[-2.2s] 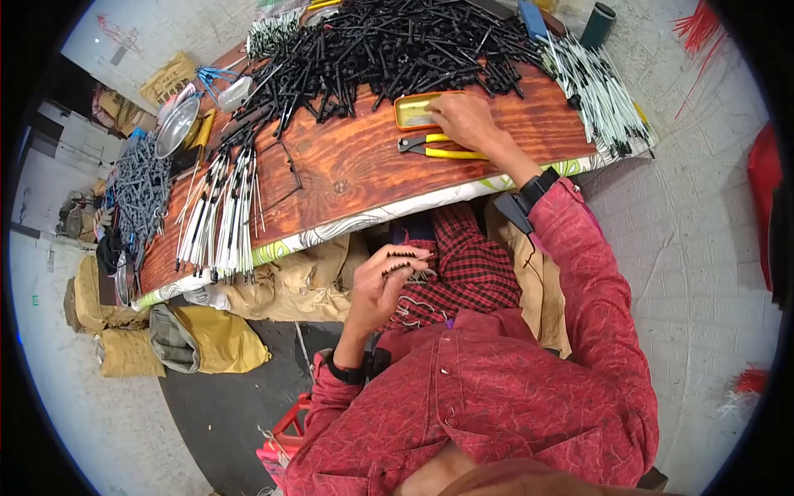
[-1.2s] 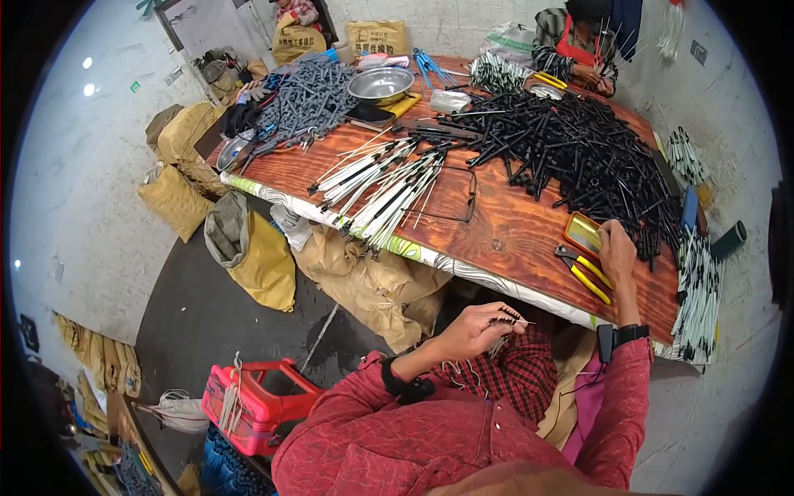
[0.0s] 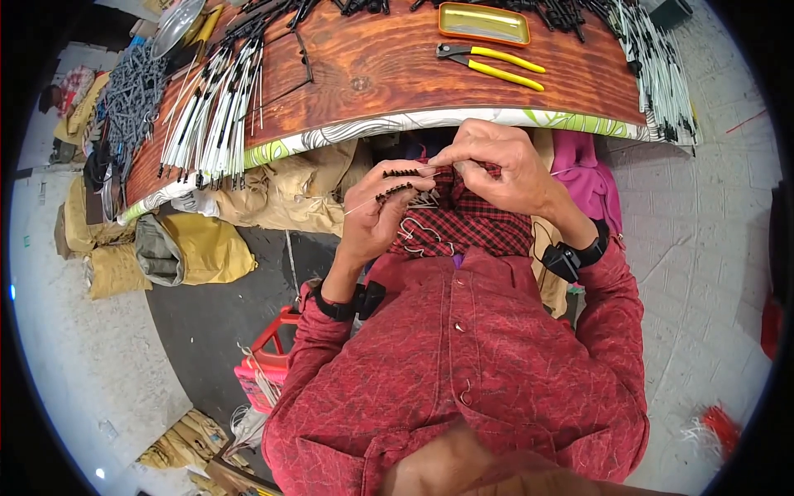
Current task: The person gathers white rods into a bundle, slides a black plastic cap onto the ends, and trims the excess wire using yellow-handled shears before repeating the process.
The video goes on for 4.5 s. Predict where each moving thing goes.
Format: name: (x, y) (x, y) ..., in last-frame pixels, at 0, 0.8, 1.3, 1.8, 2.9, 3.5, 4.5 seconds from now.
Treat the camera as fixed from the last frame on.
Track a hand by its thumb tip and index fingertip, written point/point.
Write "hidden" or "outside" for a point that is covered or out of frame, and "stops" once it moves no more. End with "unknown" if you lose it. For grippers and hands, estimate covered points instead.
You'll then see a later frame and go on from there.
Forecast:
thin metal wire: (428, 166) (428, 165) (433, 168) (439, 168) (444, 162) (441, 160) (436, 150)
right hand: (470, 164)/(440, 161) (467, 165)/(438, 160) (463, 166)/(439, 157) (462, 167)/(441, 164) (457, 165)/(447, 157) (454, 161)/(446, 154) (441, 149)/(436, 139)

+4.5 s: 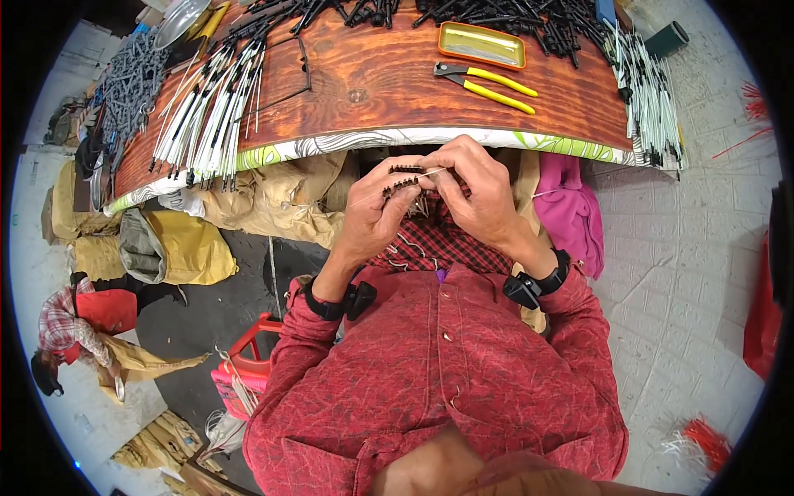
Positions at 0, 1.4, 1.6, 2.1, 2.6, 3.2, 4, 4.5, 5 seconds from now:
thin metal wire: (429, 170) (416, 167) (417, 167) (413, 165) (418, 168) (410, 167) (419, 163) (418, 164) hidden
left hand: (418, 187)/(428, 180) (411, 186)/(420, 184) (411, 185)/(422, 186) (407, 182)/(419, 185) (407, 184)/(419, 189) (396, 185)/(408, 192) (397, 174)/(412, 181) (405, 180)/(418, 181) (369, 142)/(390, 144)
right hand: (434, 170)/(431, 160) (427, 167)/(409, 157) (429, 166)/(409, 155) (427, 166)/(407, 153) (430, 168)/(410, 156) (424, 167)/(410, 155) (442, 170)/(439, 159) (427, 179)/(428, 162) (400, 208)/(383, 207)

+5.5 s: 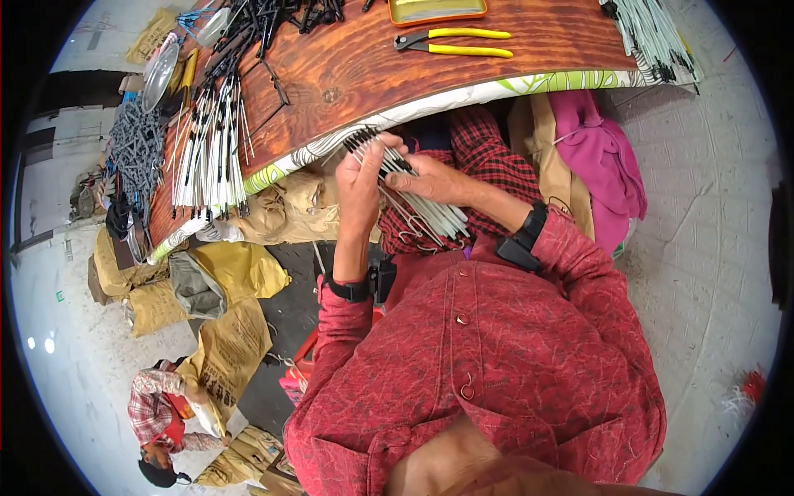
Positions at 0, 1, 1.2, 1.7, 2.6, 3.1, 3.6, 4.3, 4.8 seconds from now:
bundle of white rods with black tips: (407, 185) (411, 186) (416, 188) (409, 197) (379, 193) (366, 204) (372, 226) (377, 182) (390, 168)
left hand: (375, 142)/(393, 138) (394, 153)/(376, 113) (396, 146)/(340, 107) (394, 163)/(400, 132) (320, 158)/(345, 153) (315, 179)/(339, 173) (311, 204)/(339, 194) (305, 120)/(318, 108) (356, 101)/(385, 99)
right hand: (388, 180)/(386, 181) (391, 189)/(387, 193) (393, 189)/(391, 196) (389, 203)/(380, 187) (416, 185)/(397, 167) (410, 213)/(404, 201) (399, 229)/(367, 220) (448, 128)/(423, 157) (405, 186)/(389, 202)

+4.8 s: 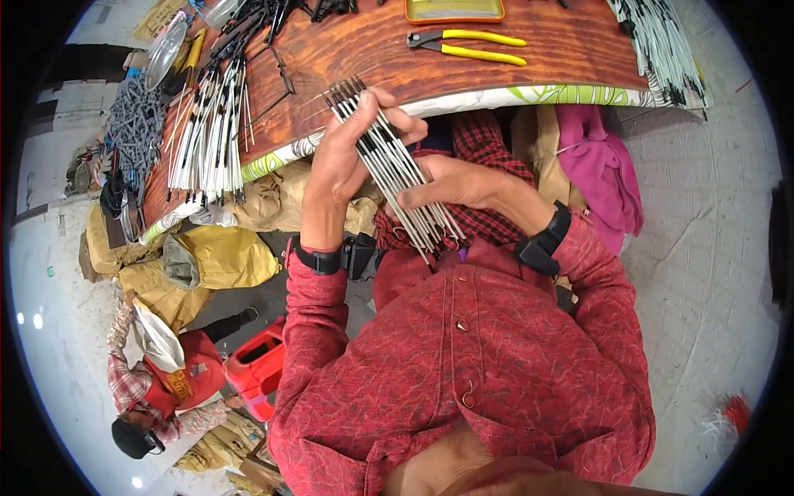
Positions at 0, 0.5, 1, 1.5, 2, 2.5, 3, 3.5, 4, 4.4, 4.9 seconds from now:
bundle of white rods with black tips: (391, 167) (376, 139) (358, 112) (354, 102) (382, 108) (402, 84) (422, 75) (427, 75) (424, 74) (433, 68) (432, 69)
thin metal wire: (328, 94) hidden hidden hidden (385, 103) hidden hidden hidden hidden hidden hidden
left hand: (361, 97)/(391, 97) (411, 155)/(413, 116) (412, 138)/(414, 107) (398, 132)/(407, 109) (413, 135)/(420, 114) (414, 116)/(415, 96) (435, 110)/(431, 88) (442, 104)/(439, 84) (445, 93)/(445, 77) stops
right hand: (405, 188)/(387, 200) (385, 176)/(376, 163) (378, 153)/(359, 109) (375, 145)/(354, 103) (415, 148)/(404, 126) (410, 61)/(408, 59) (402, 53)/(388, 43) (404, 52)/(387, 45) (402, 49)/(391, 41) (437, 50)/(432, 43) (439, 51)/(434, 42)

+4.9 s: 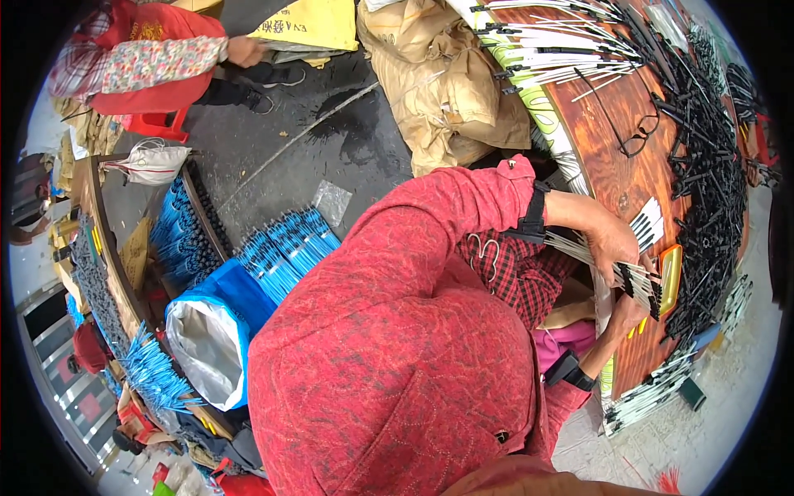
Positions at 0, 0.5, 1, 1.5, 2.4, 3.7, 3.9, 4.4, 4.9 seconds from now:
bundle of white rods with black tips: (623, 263) (625, 264) (625, 261) (623, 259) (624, 244) (623, 248) (628, 250) (632, 240) (633, 244)
left hand: (606, 284)/(619, 276) (606, 286)/(624, 279) (606, 284)/(619, 276) (608, 282)/(619, 272) (612, 270)/(622, 265) (619, 272)/(625, 254) (617, 276)/(625, 259) (623, 267)/(632, 252) (625, 273)/(635, 258)
right hand: (638, 270)/(643, 257) (645, 307)/(648, 302) (571, 312)/(578, 302) (493, 267)/(519, 249) (444, 279)/(447, 254) (444, 271)/(445, 258) (446, 277)/(448, 263) (450, 278)/(458, 260) (450, 283)/(451, 259)

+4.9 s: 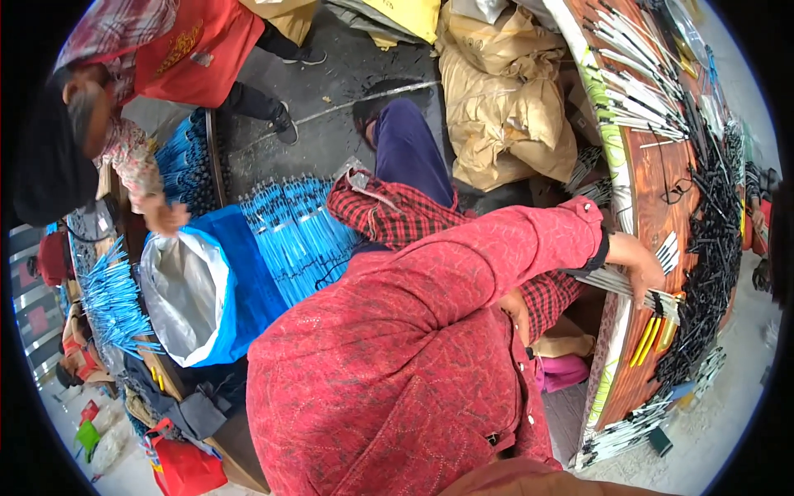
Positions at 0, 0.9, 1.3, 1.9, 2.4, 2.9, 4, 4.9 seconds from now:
left hand: (634, 311)/(643, 301) (637, 315)/(648, 307) (638, 313)/(647, 304) (632, 317)/(642, 307) (632, 309)/(651, 295) (630, 303)/(647, 306) (635, 315)/(646, 312) (623, 318)/(635, 320)
right hand: (473, 283)/(476, 261) (490, 309)/(487, 282) (498, 319)/(495, 290) (489, 284)/(486, 269) (471, 268)/(475, 249) (451, 290)/(465, 270) (483, 298)/(487, 287) (644, 342)/(650, 335)

